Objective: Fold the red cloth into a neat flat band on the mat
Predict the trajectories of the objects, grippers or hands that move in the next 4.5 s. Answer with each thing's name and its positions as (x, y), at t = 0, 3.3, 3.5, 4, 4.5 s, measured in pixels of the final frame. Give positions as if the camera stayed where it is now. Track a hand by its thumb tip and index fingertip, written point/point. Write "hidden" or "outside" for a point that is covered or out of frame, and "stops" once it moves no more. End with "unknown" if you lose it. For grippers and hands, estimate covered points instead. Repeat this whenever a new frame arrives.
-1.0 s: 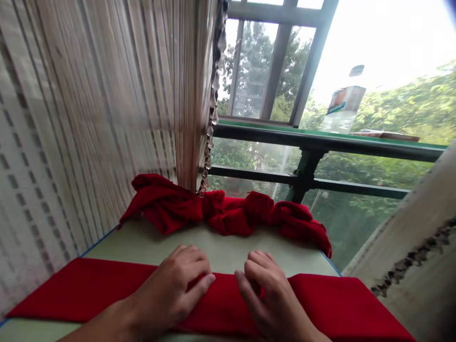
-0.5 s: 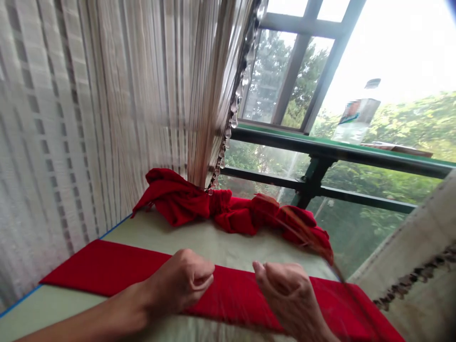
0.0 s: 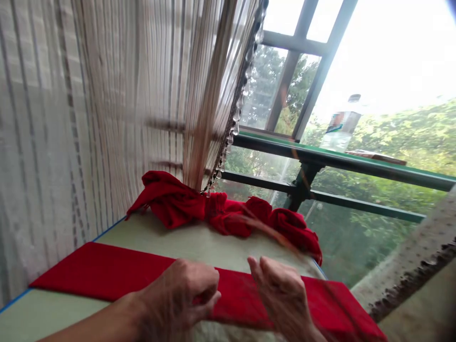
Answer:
left hand: (213, 296)/(207, 303) (221, 320)/(230, 273) (220, 315)/(229, 274) (221, 320)/(231, 274) (219, 317)/(229, 274)
right hand: (253, 259)/(269, 299) (240, 269)/(260, 304) (242, 268)/(263, 299) (241, 269)/(265, 295) (241, 271)/(261, 299)

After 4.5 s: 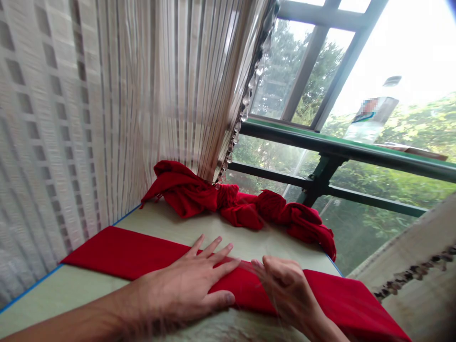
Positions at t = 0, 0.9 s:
right hand: (258, 260)/(280, 288) (301, 296)/(301, 257)

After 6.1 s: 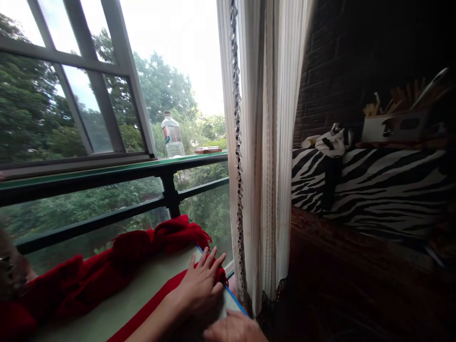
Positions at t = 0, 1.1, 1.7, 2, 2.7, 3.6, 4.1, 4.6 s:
long folded red cloth: (146, 312) outside outside outside outside outside outside outside
left hand: (215, 286)/(224, 254) (172, 340)/(180, 277) (186, 328)/(192, 281) (173, 301)/(171, 278) (162, 303)/(161, 323) (163, 296)/(160, 312) outside/(157, 320) outside/(173, 321)

